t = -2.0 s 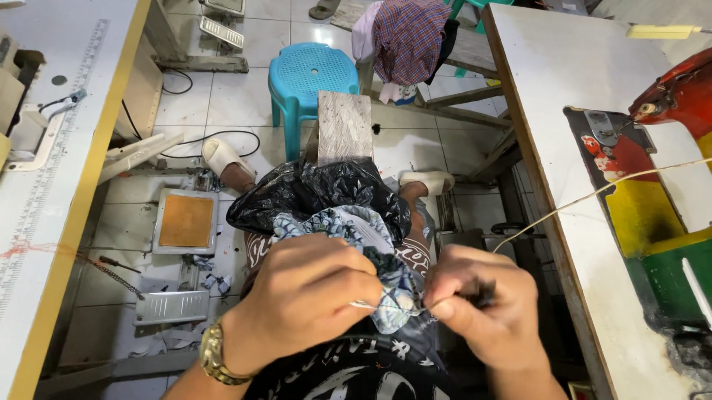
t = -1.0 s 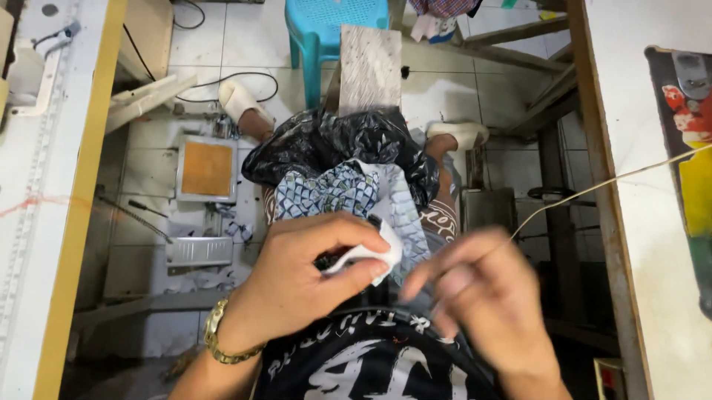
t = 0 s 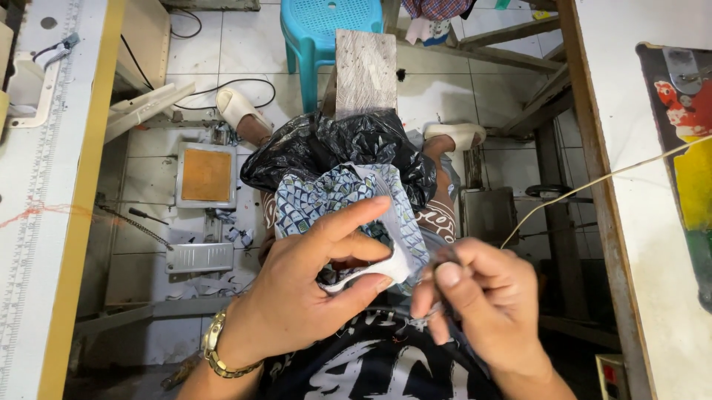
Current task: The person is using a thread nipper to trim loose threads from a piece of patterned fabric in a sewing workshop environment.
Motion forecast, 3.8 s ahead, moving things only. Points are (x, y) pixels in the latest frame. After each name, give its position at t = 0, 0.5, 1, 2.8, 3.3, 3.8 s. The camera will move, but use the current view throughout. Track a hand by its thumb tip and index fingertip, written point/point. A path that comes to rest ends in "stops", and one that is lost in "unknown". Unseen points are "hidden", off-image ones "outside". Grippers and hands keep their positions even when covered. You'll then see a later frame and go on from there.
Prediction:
blue patterned fabric with white elastic band: (347, 200) (350, 199) (349, 202) (329, 222) (327, 224) (292, 227)
black thread nipper: (443, 267) (425, 282) (451, 268) hidden hidden hidden
left hand: (386, 281)/(384, 199) (388, 280)/(385, 201) (390, 282)/(390, 205) (279, 257)/(282, 252) (304, 244)/(304, 239) (284, 254)/(288, 245)
right hand: (439, 270)/(428, 289) (413, 286)/(414, 307) (443, 265)/(440, 289) unknown

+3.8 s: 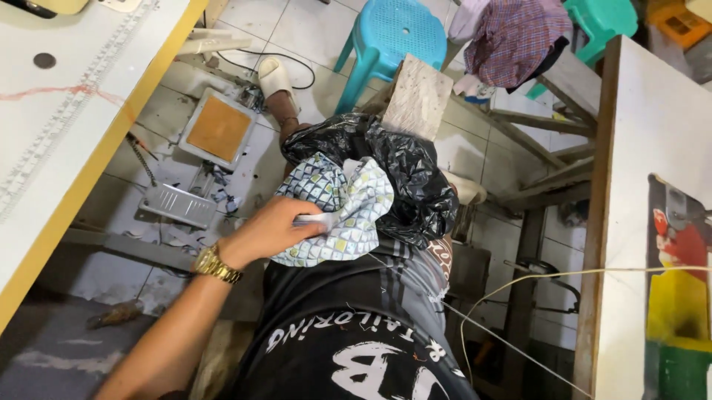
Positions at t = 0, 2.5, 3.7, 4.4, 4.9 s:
blue patterned fabric with white elastic band: (336, 209) (398, 208) (350, 161) (444, 195) (456, 194)
left hand: (321, 230)/(324, 224) (370, 215)/(372, 206) (306, 110)/(305, 114) (450, 175)/(458, 147) (445, 210)/(454, 192)
right hand: (655, 358)/(653, 338) (675, 327)/(673, 329) unknown

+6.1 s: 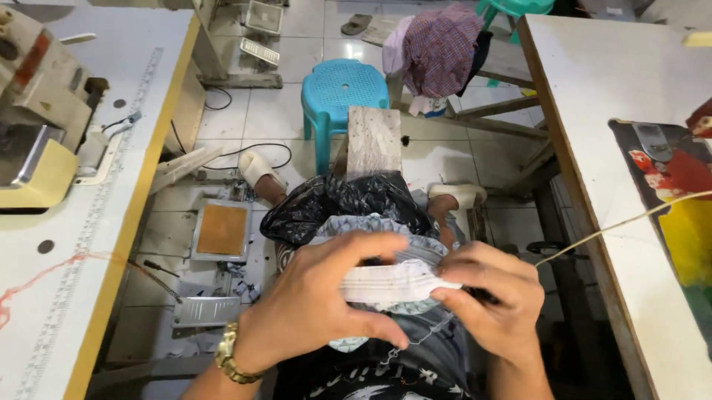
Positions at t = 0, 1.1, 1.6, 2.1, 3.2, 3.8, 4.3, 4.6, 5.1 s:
blue patterned fabric with white elastic band: (373, 272) (380, 247) (386, 246) (389, 255) (380, 256) (383, 253) (388, 250) (396, 258) (396, 258)
black thread nipper: (481, 294) (435, 309) (444, 304) (469, 332) (485, 339) (445, 332) (454, 320) (541, 309) (505, 317)
left hand: (402, 330)/(400, 254) (401, 299)/(405, 289) (414, 299)/(400, 301) (441, 314)/(431, 313) (426, 317)/(425, 305) (414, 313)/(419, 306) (423, 311)/(426, 305) (427, 313)/(425, 308) (427, 316)/(420, 310)
right hand: (430, 290)/(434, 280) (436, 317)/(422, 307) (443, 313)/(428, 301) (487, 314)/(455, 323) (495, 348)/(451, 334) (450, 322)/(425, 342) (462, 309)/(438, 334) (545, 281)/(513, 307) (462, 310)/(460, 316)

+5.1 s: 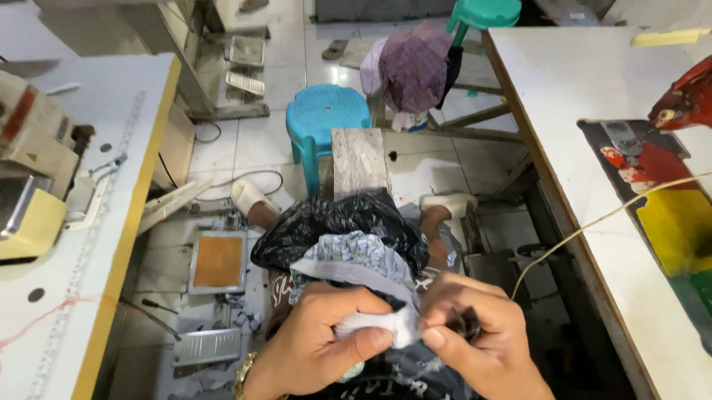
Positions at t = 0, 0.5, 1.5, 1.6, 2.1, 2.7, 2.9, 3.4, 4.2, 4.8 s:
blue patterned fabric with white elastic band: (358, 276) (347, 268) (336, 292) (341, 289) (344, 277) (354, 278) (353, 277) (359, 266) (340, 207) (351, 220)
black thread nipper: (463, 324) (432, 307) (448, 308) (444, 309) (429, 328) (420, 359) (415, 349) (440, 321) (418, 239) (428, 267)
left hand: (390, 330)/(389, 324) (383, 317)/(385, 319) (361, 299)/(373, 304) (366, 305)/(379, 306) (356, 351)/(359, 342) (361, 353)/(341, 373) (362, 351)/(351, 367) (367, 321)/(346, 333) (369, 230)/(354, 252) (375, 257)/(365, 265)
right hand: (420, 322)/(423, 328) (403, 323)/(399, 306) (411, 328)/(401, 292) (389, 324)/(382, 281) (395, 363)/(379, 306) (395, 362)/(405, 382) (398, 356)/(408, 374) (416, 325)/(419, 336) (400, 243)/(415, 268) (386, 273)/(382, 256)

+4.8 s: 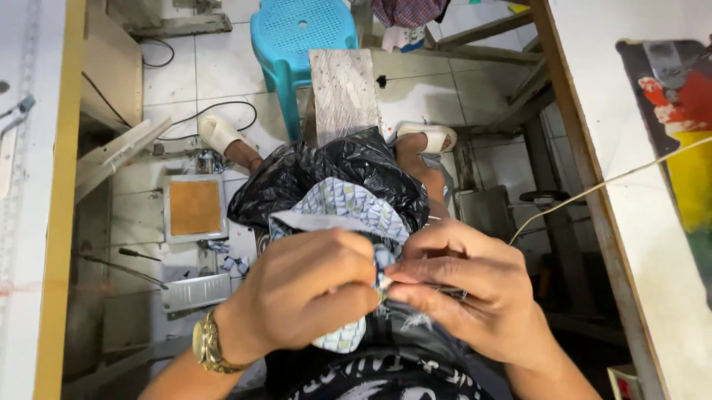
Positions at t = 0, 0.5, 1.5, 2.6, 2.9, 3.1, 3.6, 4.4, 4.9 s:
blue patterned fabric with white elastic band: (343, 224) (282, 320) (292, 327) (286, 326) (289, 329) (294, 308) (302, 305) (302, 317) (290, 331)
black thread nipper: (451, 293) (437, 361) (395, 372) (424, 341) (385, 342) (383, 348) (385, 351) (535, 336) (399, 398)
left hand: (378, 279)/(364, 291) (314, 359)/(301, 383) (340, 385)/(344, 392) (373, 373)/(357, 355) (344, 354)/(330, 339) (343, 346)/(331, 317) (349, 358)/(333, 321) (355, 392)/(331, 366) (354, 399)/(340, 377)
right hand: (394, 300)/(387, 272) (374, 379)/(371, 330) (378, 389)/(374, 396) (400, 312)/(391, 330) (381, 350)/(370, 351) (374, 362)/(372, 368) (373, 362)/(373, 376) (512, 298)/(507, 336) outside

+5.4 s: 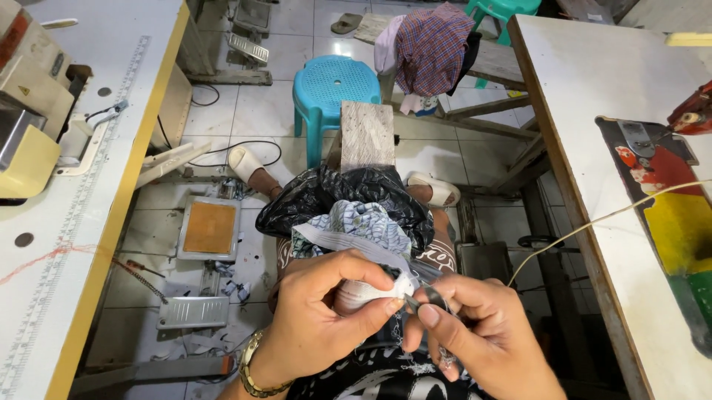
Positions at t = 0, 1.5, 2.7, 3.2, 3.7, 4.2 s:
blue patterned fabric with white elastic band: (356, 242) (359, 238) (381, 235) (373, 233) (368, 237) (364, 237)
black thread nipper: (427, 303) (458, 269) (428, 297) (420, 294) (443, 279) (450, 273)
left hand: (399, 298)/(384, 286) (387, 299)/(388, 275) (379, 269)/(380, 300) (387, 263)/(383, 290) (383, 266)/(381, 292) (377, 269)/(380, 272)
right hand: (422, 308)/(413, 320) (415, 294)/(406, 245) (417, 305)/(414, 315) (412, 303)/(416, 305) (432, 281)/(434, 291) (407, 275)/(415, 272)

